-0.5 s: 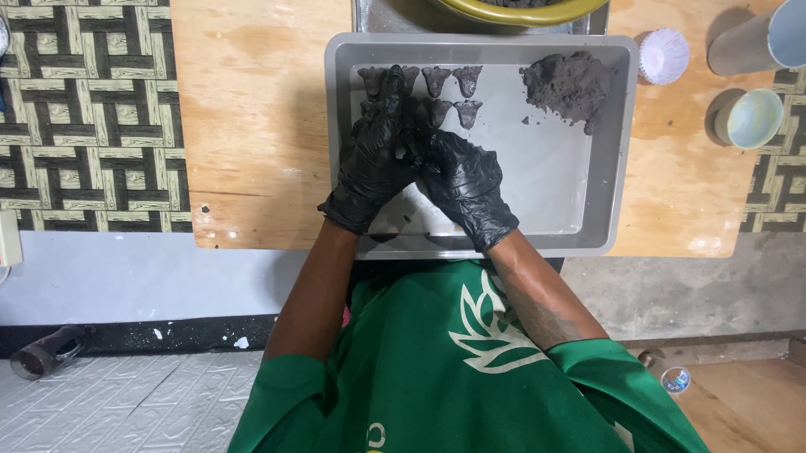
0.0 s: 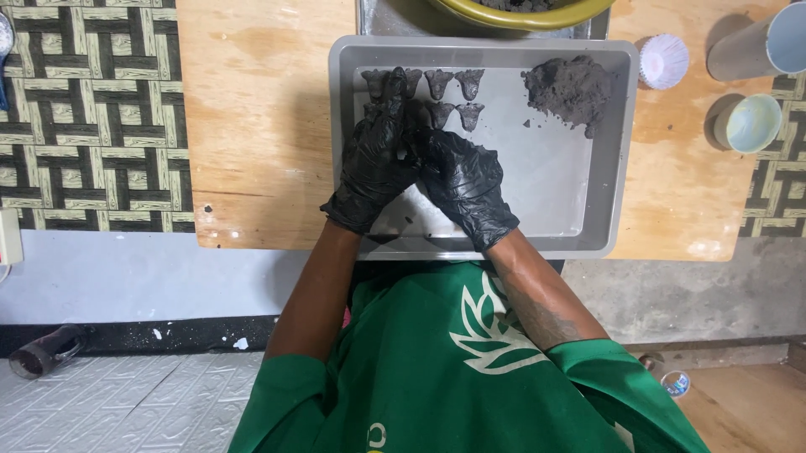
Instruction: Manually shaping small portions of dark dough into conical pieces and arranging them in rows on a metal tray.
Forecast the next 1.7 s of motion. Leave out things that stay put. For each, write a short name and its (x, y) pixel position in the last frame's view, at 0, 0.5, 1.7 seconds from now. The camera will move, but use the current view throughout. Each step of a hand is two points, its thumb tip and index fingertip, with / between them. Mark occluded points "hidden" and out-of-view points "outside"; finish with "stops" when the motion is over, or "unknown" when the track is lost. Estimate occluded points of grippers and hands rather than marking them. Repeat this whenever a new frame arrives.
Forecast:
left hand: (427, 128)/(415, 81) (427, 131)/(416, 83) (429, 147)/(411, 90)
right hand: (425, 174)/(424, 142) (413, 149)/(437, 137) (422, 167)/(417, 146)

